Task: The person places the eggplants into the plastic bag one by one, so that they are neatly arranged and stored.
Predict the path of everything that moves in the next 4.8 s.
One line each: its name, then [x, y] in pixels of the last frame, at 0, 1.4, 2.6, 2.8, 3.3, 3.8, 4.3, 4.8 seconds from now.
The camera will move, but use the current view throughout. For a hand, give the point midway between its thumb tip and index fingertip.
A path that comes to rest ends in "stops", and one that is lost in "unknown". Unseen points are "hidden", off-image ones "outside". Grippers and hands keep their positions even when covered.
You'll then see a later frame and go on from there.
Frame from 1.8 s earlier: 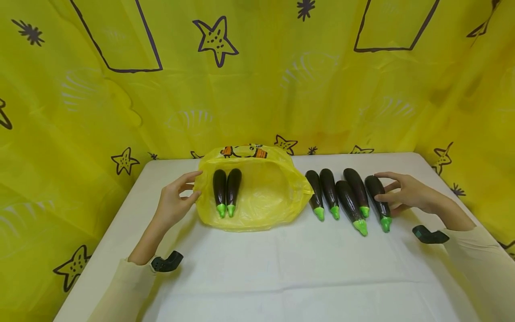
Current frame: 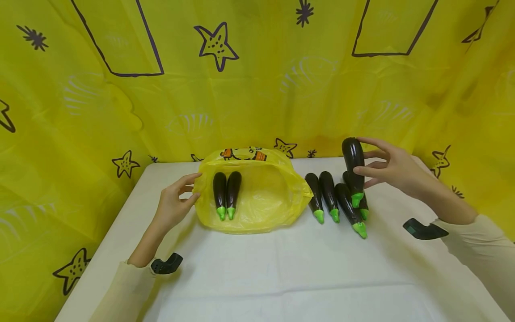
dark purple eggplant with green stem: [354, 169] [295, 179] [252, 203] [249, 202] [246, 194] [247, 190] [247, 190] [246, 194]
right hand: [361, 154] [300, 164] [256, 189] [252, 188] [249, 180] [250, 177] [251, 178] [248, 181]

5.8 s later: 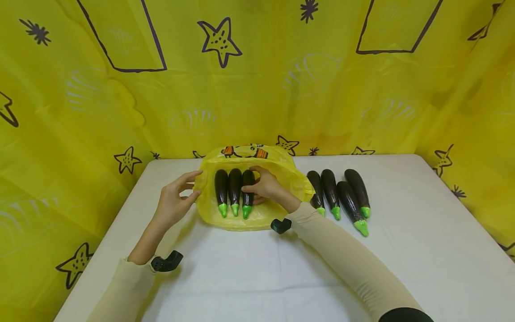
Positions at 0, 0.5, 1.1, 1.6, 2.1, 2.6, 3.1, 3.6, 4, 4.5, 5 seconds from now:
right hand: [249, 179] [249, 180] [252, 189] [258, 198] [287, 191] [321, 181] [344, 176] [354, 177] [356, 179] stops

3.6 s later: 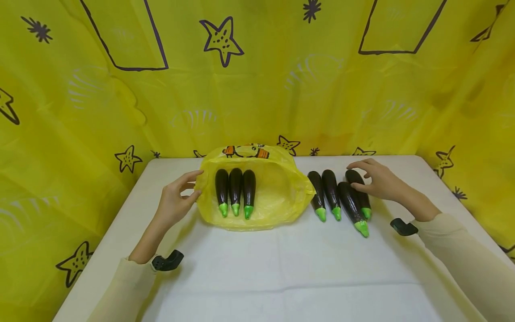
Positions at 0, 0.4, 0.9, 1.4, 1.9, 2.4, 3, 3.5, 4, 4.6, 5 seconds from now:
dark purple eggplant with green stem: [359, 191] [359, 191] [359, 191] [359, 191] [359, 191] [361, 190] [361, 180] [350, 176] [333, 175] [297, 185] [279, 194]
right hand: [355, 178] [357, 180] [358, 182] [357, 182] [358, 183] [359, 180] [360, 170] [351, 166] [334, 165] [299, 174] [281, 183]

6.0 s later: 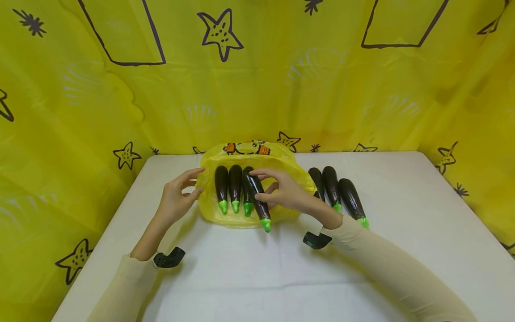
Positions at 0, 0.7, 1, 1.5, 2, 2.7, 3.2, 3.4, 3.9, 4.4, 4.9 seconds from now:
dark purple eggplant with green stem: [257, 196] [262, 188] stops
right hand: [256, 186] [261, 175] [262, 174] [263, 174] [263, 174] [263, 174] [263, 173] [263, 172] [256, 177] [250, 190] [254, 194]

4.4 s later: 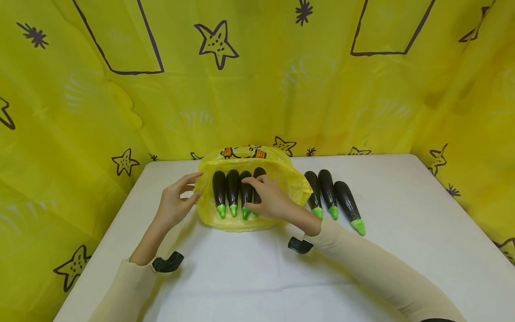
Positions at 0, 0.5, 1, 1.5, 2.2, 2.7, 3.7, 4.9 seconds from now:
dark purple eggplant with green stem: [348, 205] [348, 205] [348, 205] [348, 205] [348, 205] [348, 205] [346, 204] [343, 191]
right hand: [247, 193] [251, 196] [270, 186] [304, 177] [335, 180] [346, 186] [349, 198] [349, 185]

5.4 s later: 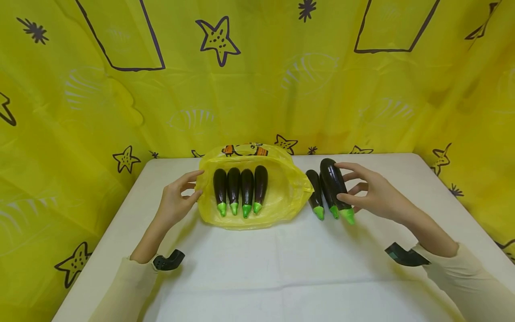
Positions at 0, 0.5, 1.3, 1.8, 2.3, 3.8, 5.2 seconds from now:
dark purple eggplant with green stem: [336, 189] [316, 192] [278, 197] [272, 194] stops
right hand: [341, 182] [319, 187] [281, 190] [274, 185] [272, 183] [277, 182] [273, 187]

